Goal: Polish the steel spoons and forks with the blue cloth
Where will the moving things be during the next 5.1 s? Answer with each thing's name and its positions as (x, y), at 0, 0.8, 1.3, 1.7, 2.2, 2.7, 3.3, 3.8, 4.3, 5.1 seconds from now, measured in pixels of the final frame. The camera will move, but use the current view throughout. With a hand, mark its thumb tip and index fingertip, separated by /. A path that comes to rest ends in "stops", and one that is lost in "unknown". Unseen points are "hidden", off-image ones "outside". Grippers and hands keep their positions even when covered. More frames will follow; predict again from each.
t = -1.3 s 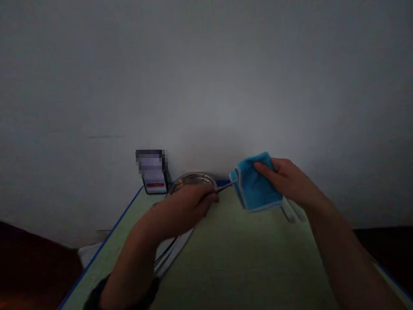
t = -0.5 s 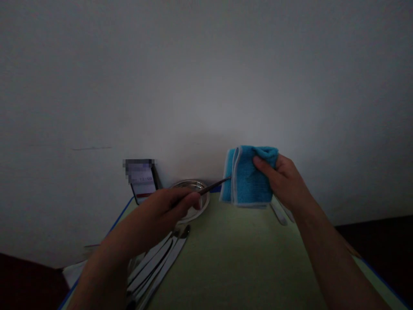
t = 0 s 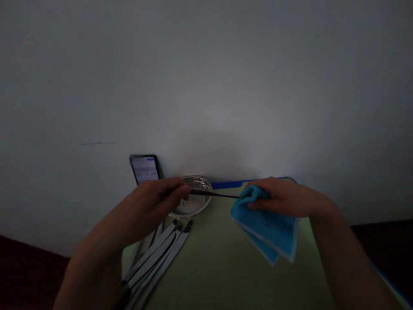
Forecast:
blue cloth: (266, 226) (255, 226) (245, 232) (256, 208) (244, 208) (251, 210) (239, 196) (240, 164) (243, 166) (258, 159)
steel spoon: (223, 195) (216, 202) (218, 209) (220, 198) (213, 198) (208, 194) (209, 195) (227, 189) (232, 193) (242, 190)
left hand: (191, 193)/(185, 204) (199, 197)/(194, 213) (215, 208)/(205, 221) (200, 199)/(196, 211) (205, 202)/(199, 213) (198, 199)/(193, 211) (207, 198)/(200, 214) (230, 194)/(232, 203) (230, 211)/(234, 218) (226, 220)/(223, 228)
right hand: (247, 207)/(244, 203) (240, 210)/(244, 213) (230, 213)/(231, 214) (249, 197)/(246, 199) (238, 198)/(235, 196) (241, 197)/(239, 195) (235, 183)/(237, 183) (251, 154)/(247, 152) (254, 156)/(246, 149) (260, 149)/(254, 145)

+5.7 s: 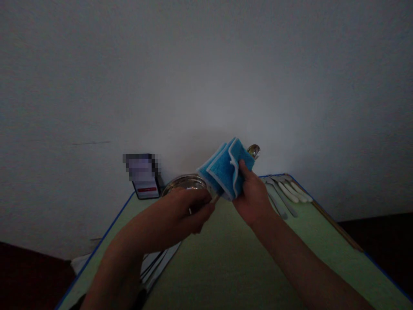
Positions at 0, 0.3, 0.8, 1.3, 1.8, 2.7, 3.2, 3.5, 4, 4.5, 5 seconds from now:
blue cloth: (226, 168) (229, 166) (234, 164) (253, 199) (249, 188) (235, 236) (255, 228) (258, 216) (246, 217) (249, 210) (251, 241)
steel spoon: (217, 195) (218, 193) (204, 173) (221, 173) (212, 175) (207, 209) (214, 205) (212, 198) (208, 196) (210, 193) (218, 210)
left hand: (214, 208)/(206, 221) (210, 211)/(199, 226) (181, 184)/(176, 202) (178, 179)/(176, 189) (176, 191)/(174, 198) (201, 207)/(192, 220) (198, 202)/(193, 217) (186, 198)/(183, 213) (184, 195)/(178, 211) (187, 194)/(185, 208) (218, 211)/(208, 224)
right hand: (240, 159)/(232, 158) (244, 158)/(237, 156) (241, 156)/(238, 153) (249, 188)/(247, 188) (250, 176)/(246, 176) (216, 224)/(217, 221) (234, 213)/(239, 214) (244, 201)/(241, 201) (228, 203)/(230, 201) (231, 193)/(235, 195) (219, 221)/(227, 224)

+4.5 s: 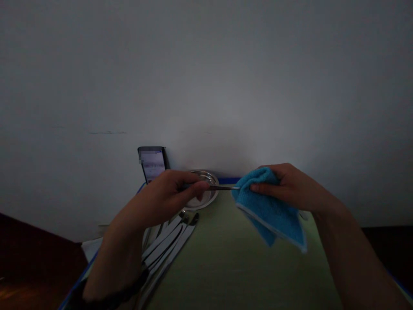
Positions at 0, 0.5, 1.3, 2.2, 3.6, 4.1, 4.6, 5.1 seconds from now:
blue cloth: (268, 208) (271, 238) (257, 177) (247, 211) (242, 174) (256, 222) (245, 220) (246, 190)
steel spoon: (228, 188) (235, 206) (224, 174) (215, 189) (216, 174) (217, 193) hidden hidden
left hand: (207, 187)/(202, 202) (237, 207)/(225, 219) (203, 181)/(197, 196) (195, 186)/(189, 198) (214, 176)/(197, 190) (200, 197)/(184, 208) unknown
right hand: (251, 189)/(252, 192) (239, 217)/(244, 220) (258, 159)/(257, 162) (240, 193)/(235, 190) (248, 160)/(245, 157) (235, 197)/(235, 195) (240, 186)/(229, 181) (249, 177)/(240, 164)

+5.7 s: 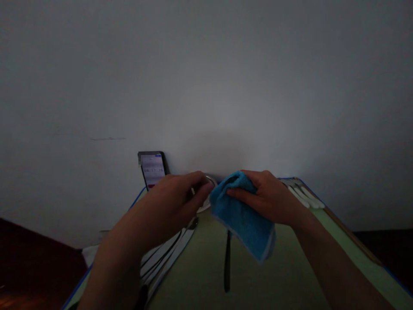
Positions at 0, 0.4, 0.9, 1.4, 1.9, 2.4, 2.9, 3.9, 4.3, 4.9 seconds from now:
blue cloth: (243, 215) (239, 227) (236, 215) (246, 216) (272, 217) (273, 227) (273, 217) (268, 216) (268, 218) (265, 221)
steel spoon: (228, 239) (231, 251) (219, 177) (224, 182) (226, 188) (238, 198) (228, 187) (231, 188) (234, 192) (232, 193)
left hand: (215, 192)/(210, 200) (223, 193)/(216, 200) (208, 166)/(203, 175) (218, 183)/(215, 196) (200, 182)/(201, 179) (228, 194)/(232, 195) (197, 180)/(197, 179) (206, 183)/(209, 180) (213, 187)/(220, 186) (218, 198)/(221, 185)
right hand: (228, 192)/(235, 195) (221, 204)/(224, 202) (223, 191)/(225, 197) (231, 198)/(233, 201) (255, 197)/(258, 201) (249, 204)/(250, 206) (252, 195)/(258, 199) (248, 198)/(252, 200) (248, 199)/(251, 202) (242, 200)/(245, 203)

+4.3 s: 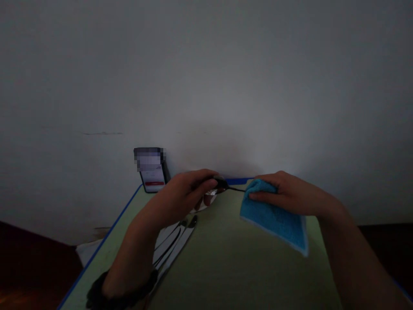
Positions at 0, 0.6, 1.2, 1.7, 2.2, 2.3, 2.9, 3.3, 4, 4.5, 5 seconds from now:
blue cloth: (273, 215) (270, 219) (268, 221) (277, 212) (260, 222) (264, 223) (276, 209) (277, 211) (259, 216) (259, 218) (251, 214)
steel spoon: (237, 189) (236, 191) (234, 192) (229, 186) (229, 194) (231, 195) (229, 181) (223, 182) (209, 161) (200, 156) (195, 154)
left hand: (216, 184)/(222, 183) (221, 196)/(223, 181) (227, 199)/(230, 185) (209, 191)/(208, 179) (229, 200)/(233, 186) (231, 200)/(235, 186) (204, 187)/(203, 172) (200, 188)/(199, 173) (218, 160)/(222, 167) (210, 156)/(216, 163) (210, 156)/(216, 164)
right hand: (252, 197)/(254, 199) (246, 198)/(248, 200) (243, 200)/(246, 203) (253, 193)/(256, 199) (238, 202)/(237, 202) (239, 202)/(238, 203) (257, 188)/(259, 193) (267, 192)/(255, 188) (244, 191)/(248, 198) (243, 197)/(245, 200) (235, 190)/(249, 201)

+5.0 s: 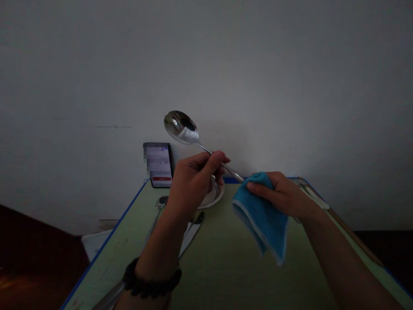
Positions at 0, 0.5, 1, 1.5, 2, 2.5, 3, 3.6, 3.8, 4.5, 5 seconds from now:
blue cloth: (261, 213) (270, 206) (266, 175) (276, 171) (265, 172) (264, 199) (281, 217) (282, 225) (273, 214) (276, 223) (285, 226)
steel spoon: (210, 152) (198, 153) (219, 177) (230, 178) (234, 180) (234, 196) (245, 196) (241, 202) (237, 198) (239, 197) (242, 192)
left hand: (224, 155)/(228, 163) (206, 147)/(210, 161) (225, 174)/(214, 195) (234, 182)/(224, 203) (241, 188)/(231, 205) (234, 198)/(225, 212) (235, 196)/(229, 206) (232, 199)/(222, 211) (229, 197)/(220, 208) (228, 194)/(221, 205) (234, 190)/(228, 202)
right hand: (247, 188)/(259, 200) (259, 184)/(264, 192) (286, 151)/(266, 163) (294, 148)/(268, 144) (292, 146)/(265, 143) (255, 180)/(250, 182) (263, 202)/(253, 196) (265, 213)/(249, 202) (263, 208)/(252, 202) (257, 206)/(252, 208) (256, 201)/(254, 206)

